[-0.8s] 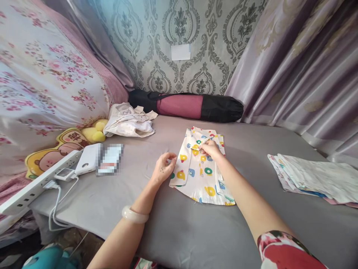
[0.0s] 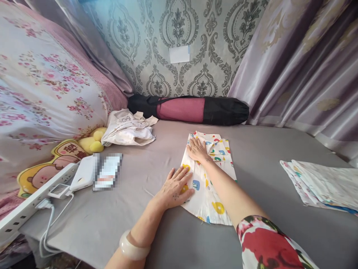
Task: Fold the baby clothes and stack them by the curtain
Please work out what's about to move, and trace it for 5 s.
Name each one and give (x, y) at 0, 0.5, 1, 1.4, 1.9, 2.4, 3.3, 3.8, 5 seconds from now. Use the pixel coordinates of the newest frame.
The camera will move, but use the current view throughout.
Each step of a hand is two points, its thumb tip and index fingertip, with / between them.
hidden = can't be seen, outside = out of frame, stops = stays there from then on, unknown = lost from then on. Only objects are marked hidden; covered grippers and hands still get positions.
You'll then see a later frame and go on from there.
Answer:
left hand: (193, 192)/(194, 174) (193, 188)/(194, 174) (191, 186)/(193, 176) (175, 170)/(180, 167) (167, 169)/(172, 166) (166, 169)/(171, 165) (190, 183)/(191, 171) (192, 181)/(193, 173) (194, 145)/(195, 140)
right hand: (188, 145)/(190, 140) (185, 141)/(188, 137) (185, 141)/(186, 137) (185, 151)/(188, 144) (181, 163)/(184, 154) (175, 177)/(179, 164) (198, 150)/(201, 143) stops

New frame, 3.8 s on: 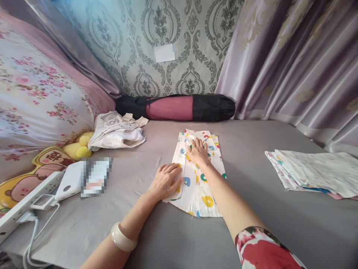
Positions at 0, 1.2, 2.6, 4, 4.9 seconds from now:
left hand: (182, 178)/(183, 169) (185, 142)/(186, 138) (185, 142)/(186, 137) (187, 143)/(186, 137) (186, 168)/(184, 155)
right hand: (189, 146)/(192, 140) (190, 145)/(192, 140) (195, 142)/(194, 141) (190, 147)/(191, 139) (183, 142)/(184, 136)

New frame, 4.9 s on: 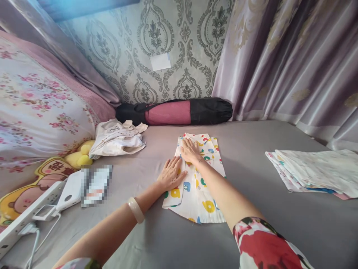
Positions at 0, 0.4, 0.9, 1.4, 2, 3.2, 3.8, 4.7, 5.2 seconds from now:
left hand: (186, 173)/(183, 160) (186, 173)/(183, 160) (186, 173)/(182, 163) (186, 173)/(183, 163) (186, 173)/(184, 163) (184, 178)/(183, 167) (191, 193)/(188, 177) (178, 190)/(176, 179) (171, 189)/(167, 185)
right hand: (182, 147)/(183, 140) (178, 147)/(179, 141) (183, 146)/(184, 139) (184, 147)/(185, 141) (193, 145)/(195, 140) (208, 170)/(208, 158) (208, 183)/(209, 169) (221, 189)/(217, 177) (232, 196)/(229, 196)

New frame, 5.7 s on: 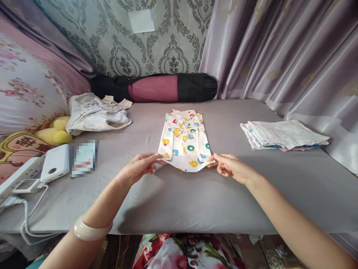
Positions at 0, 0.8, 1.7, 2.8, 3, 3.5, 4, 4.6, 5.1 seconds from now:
white baby shirt with colorful letter print: (185, 141) (185, 133) stops
left hand: (162, 155)/(164, 158) (159, 140)/(158, 135) (180, 152)/(181, 142) (180, 151)/(180, 142) (175, 150)/(176, 141) (173, 149)/(173, 140) (182, 150)/(182, 141) (184, 157)/(184, 146) (183, 151)/(182, 152)
right hand: (212, 155)/(209, 161) (215, 143)/(212, 139) (181, 156)/(180, 145) (189, 152)/(186, 142) (194, 150)/(192, 140) (197, 150)/(195, 140) (186, 152)/(183, 141) (187, 153)/(183, 143) (193, 150)/(186, 145)

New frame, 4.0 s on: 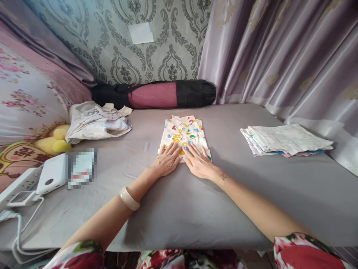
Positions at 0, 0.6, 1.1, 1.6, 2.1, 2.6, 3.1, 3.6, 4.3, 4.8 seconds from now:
white baby shirt with colorful letter print: (185, 140) (185, 140) (184, 137) (185, 139) (186, 158) (187, 148) (186, 143) stops
left hand: (181, 157)/(182, 147) (184, 165)/(184, 153) (182, 158)/(181, 159) (161, 157)/(171, 153) (156, 178)/(170, 175) (163, 146)/(162, 148) (165, 133)/(166, 136) (166, 132)/(166, 134) (180, 136)/(177, 130) (183, 139)/(182, 133)
right hand: (186, 159)/(183, 148) (186, 160)/(183, 150) (193, 158)/(186, 152) (213, 156)/(198, 148) (226, 179)/(206, 175) (211, 147)/(214, 152) (205, 135)/(205, 139) (205, 133)/(205, 134) (192, 135)/(190, 130) (186, 140)/(184, 133)

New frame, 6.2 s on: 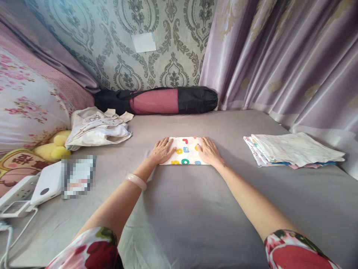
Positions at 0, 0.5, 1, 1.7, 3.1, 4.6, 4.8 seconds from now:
left hand: (175, 147)/(172, 139) (184, 154)/(182, 146) (183, 147)/(182, 142) (182, 144)/(181, 139) (176, 151)/(171, 144) (160, 150)/(165, 147) (156, 151)/(161, 146)
right hand: (199, 145)/(201, 139) (187, 152)/(188, 144) (188, 147)/(187, 140) (189, 144)/(190, 138) (183, 149)/(185, 141) (169, 145)/(171, 138) (167, 146)/(169, 139)

